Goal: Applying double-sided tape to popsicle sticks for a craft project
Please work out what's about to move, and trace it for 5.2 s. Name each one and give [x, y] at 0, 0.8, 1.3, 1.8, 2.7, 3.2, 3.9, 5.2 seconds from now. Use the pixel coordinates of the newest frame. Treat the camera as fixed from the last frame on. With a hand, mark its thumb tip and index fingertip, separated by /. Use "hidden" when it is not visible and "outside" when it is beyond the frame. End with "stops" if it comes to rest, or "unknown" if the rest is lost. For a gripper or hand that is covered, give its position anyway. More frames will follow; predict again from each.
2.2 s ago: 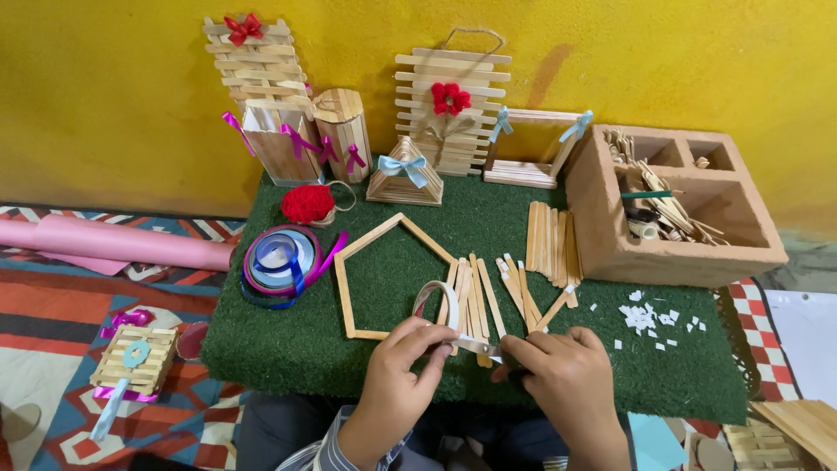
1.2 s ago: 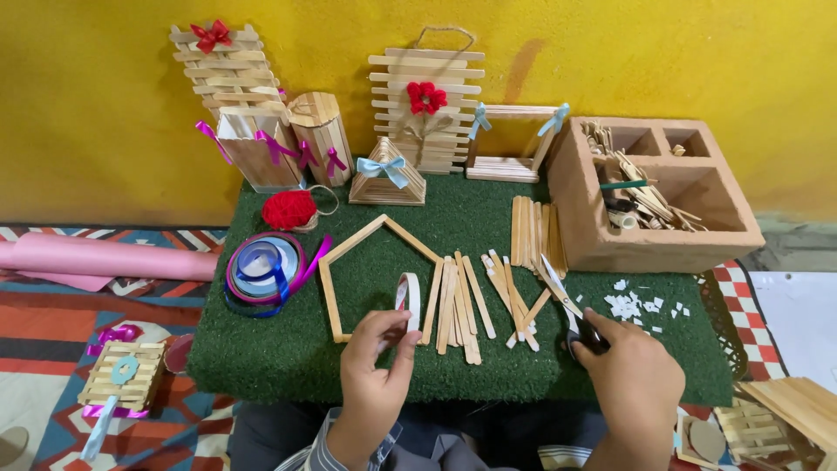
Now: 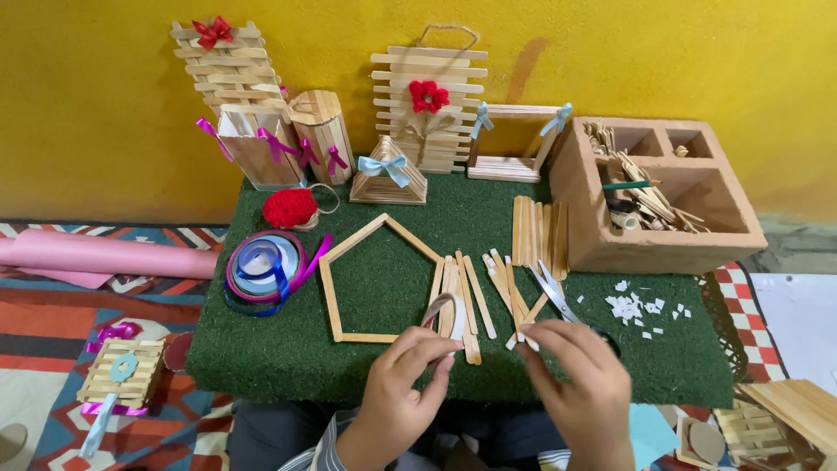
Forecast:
white double-sided tape roll: [443, 321] [379, 307] [387, 317] [412, 329] [422, 338] [442, 347] [413, 322] [419, 322]
wooden popsicle stick: [480, 297] [477, 296] [426, 340] [436, 365] [456, 366] [451, 393] [500, 320] [513, 305]
left hand: [447, 364]/[458, 345] [371, 332]/[378, 314] [423, 344]/[420, 319] [437, 375]/[451, 349] [448, 386]/[464, 363] [448, 404]/[469, 388] [426, 363]/[429, 319] [445, 362]/[436, 338]
right hand: [528, 351]/[534, 331] [489, 333]/[495, 313] [434, 386]/[454, 369] [477, 355]/[477, 352] [480, 358]/[480, 353] [479, 383]/[485, 386] [500, 336]/[501, 320] [518, 352]/[512, 327]

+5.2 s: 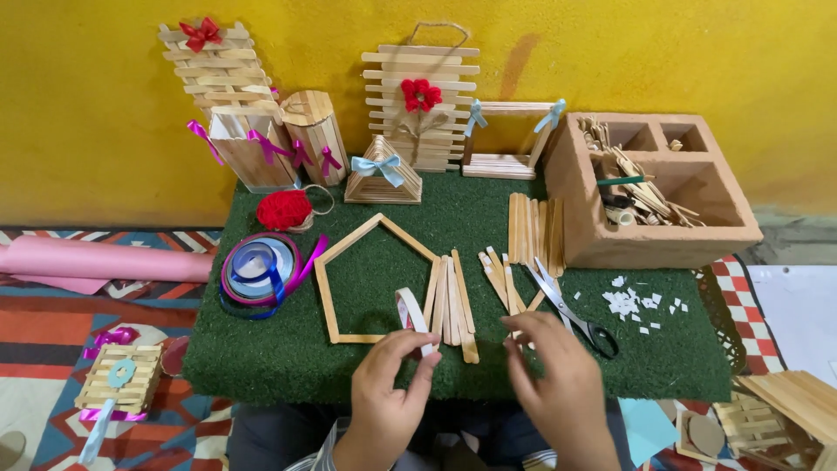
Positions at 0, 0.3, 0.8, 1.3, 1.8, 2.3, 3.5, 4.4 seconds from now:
white double-sided tape roll: [413, 321] [402, 310] [396, 311] [408, 325] [415, 339] [415, 341] [439, 334] [447, 339]
black-handled scissors: [565, 313] [566, 315] [580, 317] [483, 355] [469, 363] [471, 366] [569, 311] [569, 311]
left hand: [440, 360]/[431, 336] [423, 347]/[418, 325] [416, 344]/[410, 320] [418, 359]/[418, 327] [428, 380]/[438, 350] [430, 381]/[439, 357] [448, 378]/[453, 356] [465, 380]/[436, 333]
right hand: [514, 350]/[507, 324] [579, 358]/[586, 325] [602, 361]/[597, 327] [484, 421]/[494, 353] [496, 394]/[484, 356] [507, 381]/[486, 358] [529, 359]/[526, 340] [480, 370]/[487, 367]

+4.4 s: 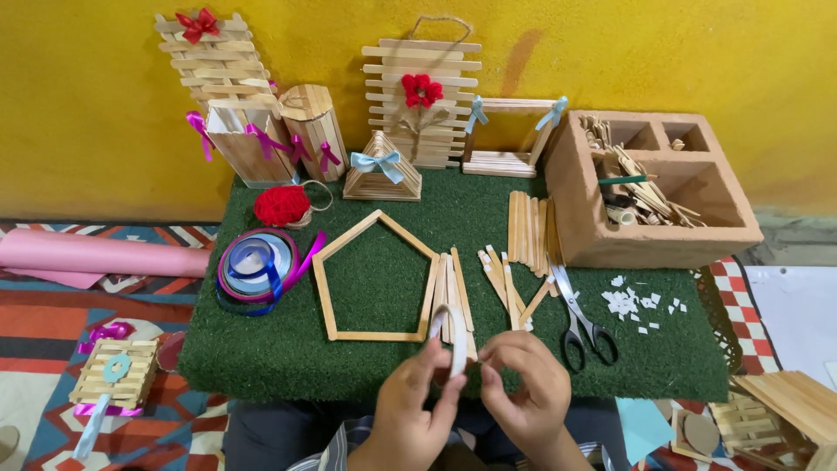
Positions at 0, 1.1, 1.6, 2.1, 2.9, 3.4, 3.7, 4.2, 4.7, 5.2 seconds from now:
white double-sided tape roll: [447, 340] [360, 324] [396, 367] [398, 370] [399, 370] [401, 371] [401, 370] [405, 358] [388, 332] [389, 341]
wooden popsicle stick: [463, 288] [382, 336] [440, 378] [443, 385] [446, 386] [447, 385] [448, 384] [450, 377] [441, 355] [477, 319]
left hand: [465, 381]/[437, 335] [396, 347]/[404, 319] [429, 397]/[453, 364] [433, 400]/[454, 383] [434, 401]/[453, 386] [434, 403]/[455, 388] [431, 407]/[461, 386] [438, 389]/[446, 390] [435, 367]/[450, 360] [418, 377]/[404, 297]
right hand: [480, 371]/[487, 368] [423, 398]/[428, 380] [467, 381]/[466, 376] [466, 382]/[464, 370] [466, 382]/[471, 379] [466, 385]/[471, 379] [467, 384]/[475, 363] [470, 365]/[477, 368] [430, 391]/[428, 377] [482, 343]/[492, 325]

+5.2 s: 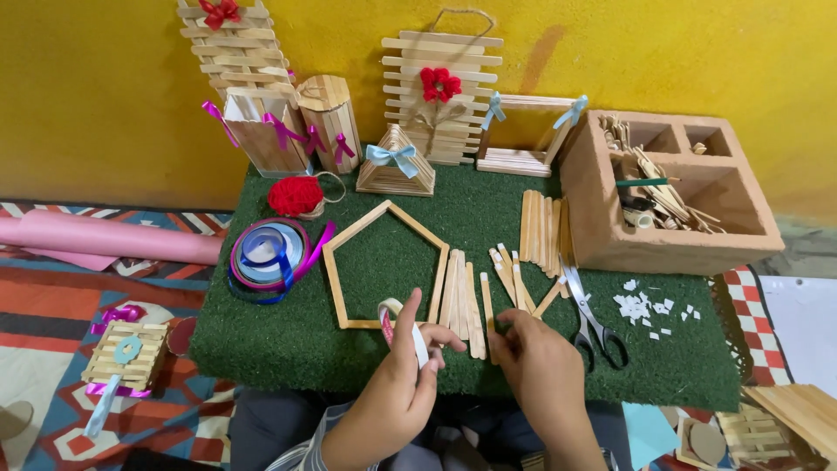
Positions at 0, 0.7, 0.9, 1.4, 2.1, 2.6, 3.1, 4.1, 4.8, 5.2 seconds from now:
white double-sided tape roll: [403, 332] [436, 321] [452, 312] [422, 307] [400, 292] [408, 292] [412, 310] [424, 325] [429, 314] [463, 329]
black-handled scissors: [586, 314] [586, 314] [586, 314] [586, 314] [609, 310] [472, 331] [465, 340] [474, 351] [578, 305] [578, 303]
left hand: [431, 370]/[420, 289] [458, 369]/[437, 299] [464, 365]/[454, 317] [430, 335]/[429, 320] [400, 313]/[399, 291] [409, 317]/[412, 297] [415, 347]/[426, 326] [422, 368]/[436, 358] [427, 351]/[429, 333] [464, 376]/[476, 363]
right hand: [494, 339]/[505, 322] [458, 360]/[465, 333] [461, 355]/[479, 332] [517, 361]/[517, 331] [618, 353]/[622, 320] [490, 368]/[490, 321] [472, 369]/[478, 330] [504, 372]/[494, 335] [581, 351]/[600, 322] [485, 366]/[491, 348]

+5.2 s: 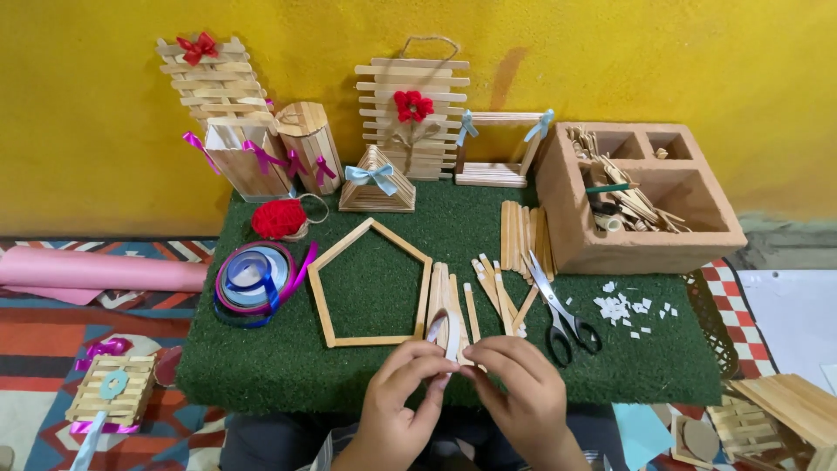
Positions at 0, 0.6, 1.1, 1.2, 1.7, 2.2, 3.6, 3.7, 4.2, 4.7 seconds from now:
white double-sided tape roll: [442, 338] [376, 316] [385, 307] [388, 311] [396, 316] [392, 311] [398, 313] [398, 312] [397, 312] [393, 307]
wooden popsicle stick: [473, 323] [473, 322] [466, 312] [450, 330] [396, 331] [401, 329] [413, 337] [412, 337] [403, 332] [498, 297]
left hand: [445, 383]/[455, 369] [384, 343]/[385, 316] [406, 340]/[413, 318] [431, 354]/[424, 324] [401, 334]/[404, 328] [411, 332]/[406, 327] [428, 342]/[429, 331] [427, 341]/[423, 330] [418, 336]/[417, 331] [410, 338]/[399, 297]
right hand: [465, 372]/[469, 355] [481, 350]/[484, 325] [479, 343]/[502, 322] [469, 356]/[490, 338] [459, 348]/[458, 343] [447, 350]/[447, 347] [451, 341]/[460, 344] [451, 341]/[466, 348] [445, 351]/[446, 341] [510, 326]/[523, 325]

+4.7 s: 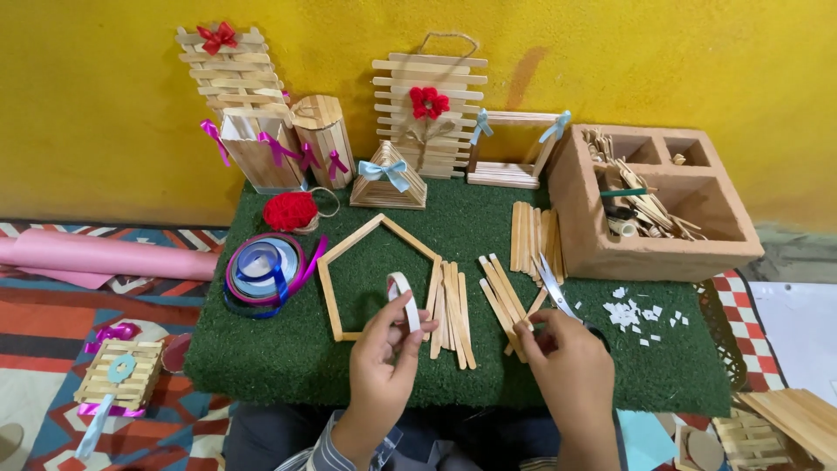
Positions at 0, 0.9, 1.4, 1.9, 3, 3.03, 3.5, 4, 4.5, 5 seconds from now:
white double-sided tape roll: [404, 305] [423, 314] [422, 317] [403, 325] [412, 355] [412, 355] [412, 355] [415, 353] [410, 338] [437, 353]
black-handled scissors: [562, 306] [562, 306] [562, 306] [574, 316] [466, 374] [466, 374] [468, 375] [480, 349] [575, 321] [575, 323]
left hand: [421, 337]/[411, 296] [444, 359]/[443, 322] [432, 348]/[422, 331] [402, 336]/[399, 313] [428, 387]/[436, 363] [428, 387]/[436, 363] [428, 388]/[438, 363] [428, 384]/[437, 369] [419, 370]/[414, 344] [445, 382]/[447, 357]
right hand: [521, 329]/[534, 328] [457, 373]/[451, 342] [531, 346]/[533, 313] [588, 351]/[592, 324] [510, 410]/[485, 368] [509, 411]/[485, 369] [510, 413]/[486, 371] [520, 392]/[510, 347] [571, 356]/[595, 342] [490, 366]/[492, 354]

